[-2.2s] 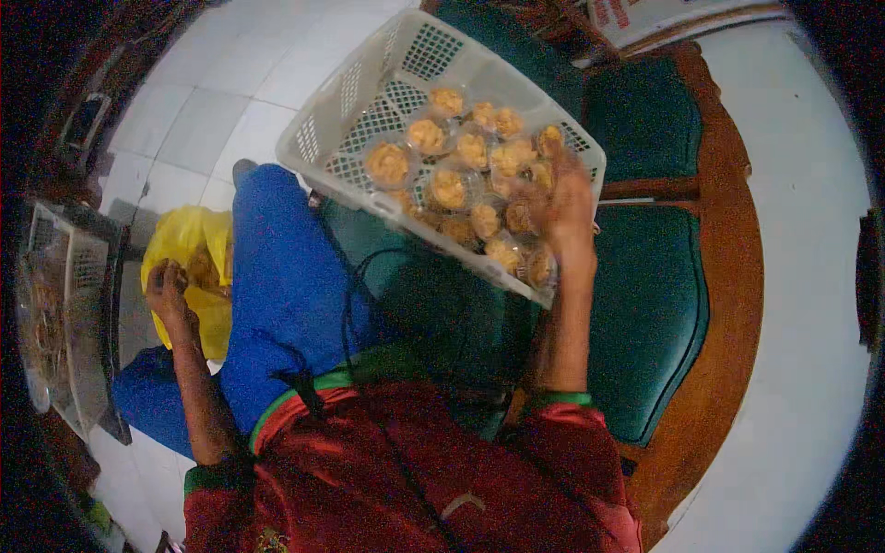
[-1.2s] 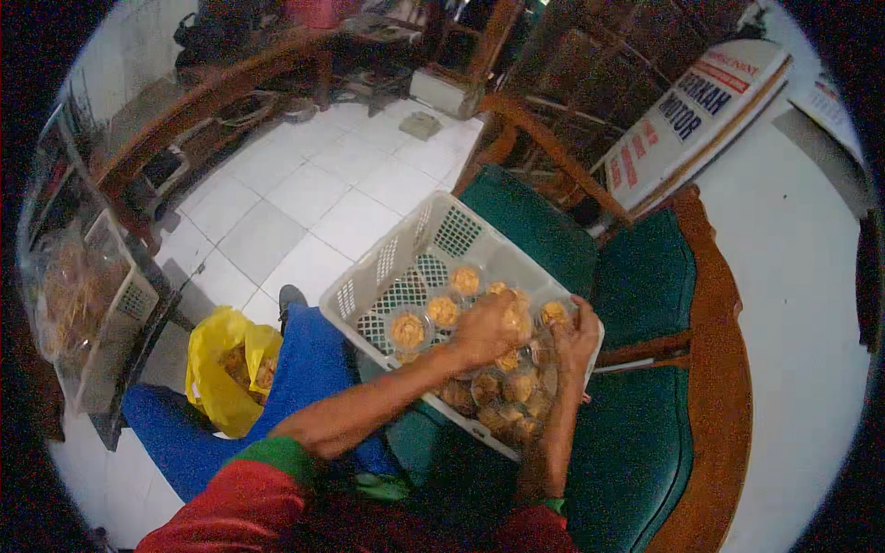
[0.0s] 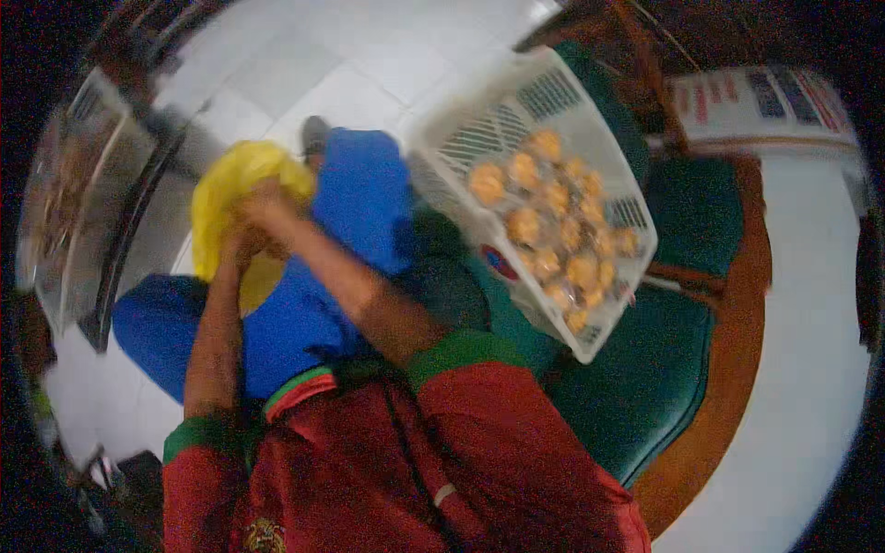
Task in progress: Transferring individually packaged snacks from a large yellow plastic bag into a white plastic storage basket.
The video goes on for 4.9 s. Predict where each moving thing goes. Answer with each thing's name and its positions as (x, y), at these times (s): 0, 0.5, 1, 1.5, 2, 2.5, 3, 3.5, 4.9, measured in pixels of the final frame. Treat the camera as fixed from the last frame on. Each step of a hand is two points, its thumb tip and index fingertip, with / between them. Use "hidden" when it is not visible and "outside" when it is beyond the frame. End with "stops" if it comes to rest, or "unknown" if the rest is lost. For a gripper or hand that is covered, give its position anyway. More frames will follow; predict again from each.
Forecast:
clear snack cup: hidden (559, 173) (514, 219) (312, 220) (262, 249) hidden hidden hidden hidden
clear snack cup: hidden hidden hidden (604, 238) (234, 218) hidden hidden hidden hidden
clear snack cup: (546, 263) (546, 263) (546, 263) (546, 263) (546, 263) (546, 263) (546, 263) (543, 265) (267, 238)
clear snack cup: hidden hidden hidden hidden (568, 269) (568, 269) (568, 269) (573, 255) (633, 217)
left hand: (238, 243)/(240, 240) (249, 207)/(248, 206) (496, 227)/(494, 197) (265, 215)/(291, 203) (237, 228)/(244, 224) (288, 220)/(277, 206) (258, 189)/(253, 178) (561, 290)/(569, 275) (279, 222)/(278, 211)
right hand: (237, 221)/(235, 212) (564, 175)/(563, 152) (507, 252)/(527, 190) (583, 228)/(598, 216) (222, 222)/(218, 206) (252, 213)/(248, 208) (582, 268)/(597, 235) (565, 268)/(579, 233) (624, 218)/(640, 205)

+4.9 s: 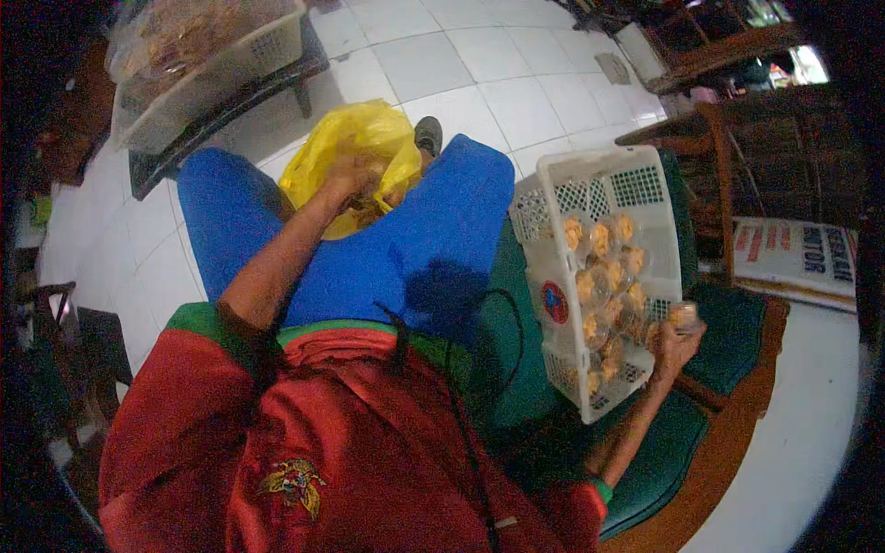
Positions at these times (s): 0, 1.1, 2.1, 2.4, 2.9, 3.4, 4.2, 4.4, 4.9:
white plastic basket: (602, 276) (602, 276) (602, 276) (602, 276) (602, 276) (602, 276) (602, 276) (602, 276) (585, 256)
clear snack cup: hidden hidden (586, 369) (606, 346) (642, 376) (662, 323) hidden hidden hidden
clear snack cup: hidden hidden hidden (575, 369) (578, 357) (613, 311) hidden hidden hidden
left hand: (382, 170)/(383, 161) (337, 174)/(340, 174) (506, 215)/(508, 202) (582, 309)/(596, 302) (586, 380)/(586, 376) (604, 324)/(613, 294) (344, 182)/(346, 182) (352, 170)/(360, 170) (448, 126)/(445, 107)
right hand: (670, 317)/(686, 313) (345, 158)/(351, 143) (585, 371)/(601, 359) (589, 345)/(608, 332) (646, 370)/(654, 371) (668, 335)/(676, 307) (325, 159)/(338, 149) (343, 162)/(348, 150) (645, 343)/(665, 337)

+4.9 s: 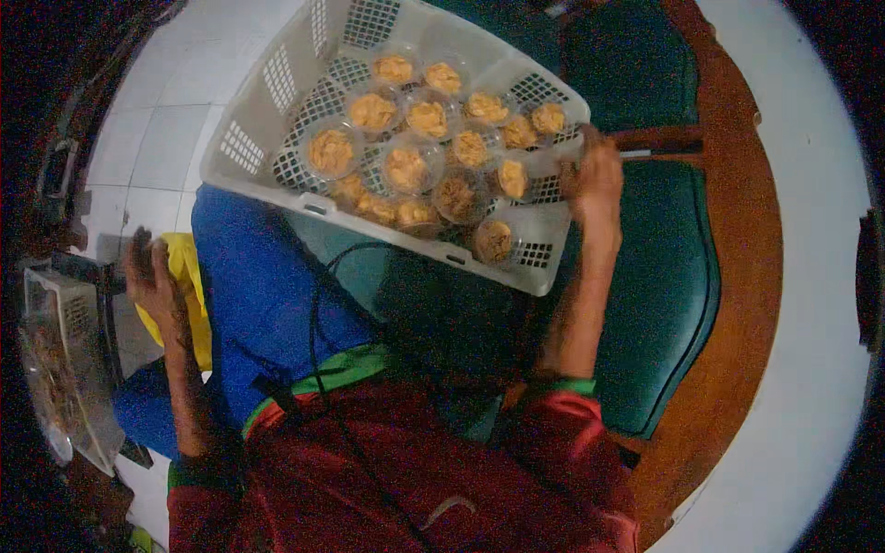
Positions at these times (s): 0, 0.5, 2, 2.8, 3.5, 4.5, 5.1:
clear snack cup: (415, 214) (415, 214) (181, 217) hidden hidden hidden hidden
clear snack cup: (548, 120) hidden (333, 208) hidden hidden hidden hidden
clear snack cup: (330, 151) (330, 151) (330, 151) (330, 151) (335, 150) (303, 124) (301, 124)
clear snack cup: (376, 207) (376, 207) (376, 207) (376, 207) (376, 207) (382, 201) (327, 174)
left hand: (153, 243)/(142, 230) (278, 169)/(273, 143) (171, 244)/(171, 230) (198, 299)/(192, 292) (314, 157)/(317, 107) (306, 148)/(303, 122) (258, 236)/(248, 187)
right hand: (565, 156)/(584, 128) (543, 121)/(568, 100) (291, 212)/(299, 149) (150, 315)/(144, 298) (412, 205)/(404, 195) (398, 208)/(372, 182) (313, 229)/(329, 119)

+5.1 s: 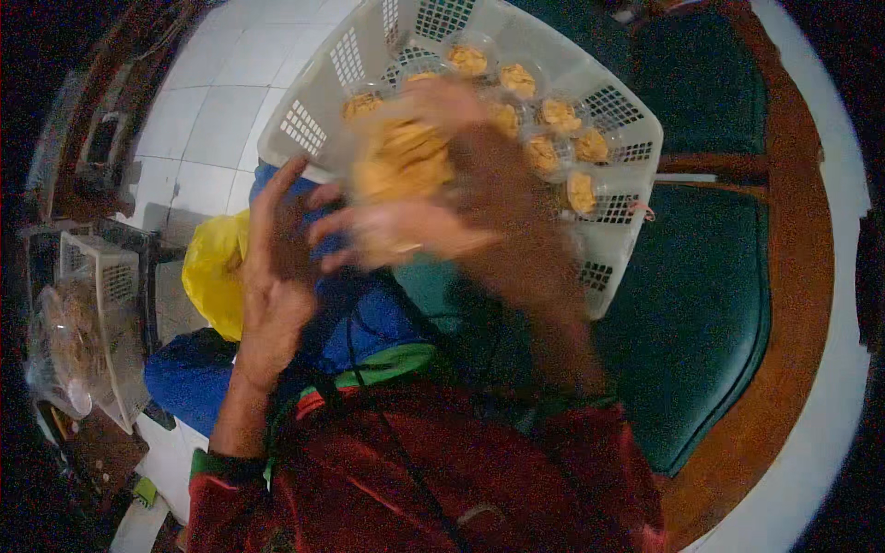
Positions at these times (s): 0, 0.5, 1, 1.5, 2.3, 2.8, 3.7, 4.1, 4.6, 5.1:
yellow plastic bag: (217, 272) (217, 272) (217, 272) (217, 272) (222, 279) (243, 268) (216, 297) (200, 295) (194, 293) (222, 286)
clear snack cup: (401, 166) (206, 300) (240, 283) hidden hidden hidden hidden hidden hidden hidden
clear snack cup: hidden (413, 175) (413, 175) (413, 175) (424, 155) (428, 135) (189, 262) (271, 240) (265, 245) hidden
left hand: (317, 224)/(308, 169) (197, 319)/(211, 292) (245, 269)/(248, 257) (257, 270)/(253, 256) (227, 314)/(227, 296) (230, 304)/(229, 301) (207, 297)/(199, 306) (196, 302)/(187, 309) (191, 302)/(187, 301) (185, 305)/(186, 305)
right hand: (379, 223)/(406, 106) (221, 324)/(212, 271) (259, 322)/(254, 309) (250, 320)/(226, 278) (433, 176)/(399, 170) (443, 156)/(426, 144) (191, 266)/(178, 246) (264, 255)/(259, 251) (260, 250)/(251, 241) (267, 210)/(263, 191)

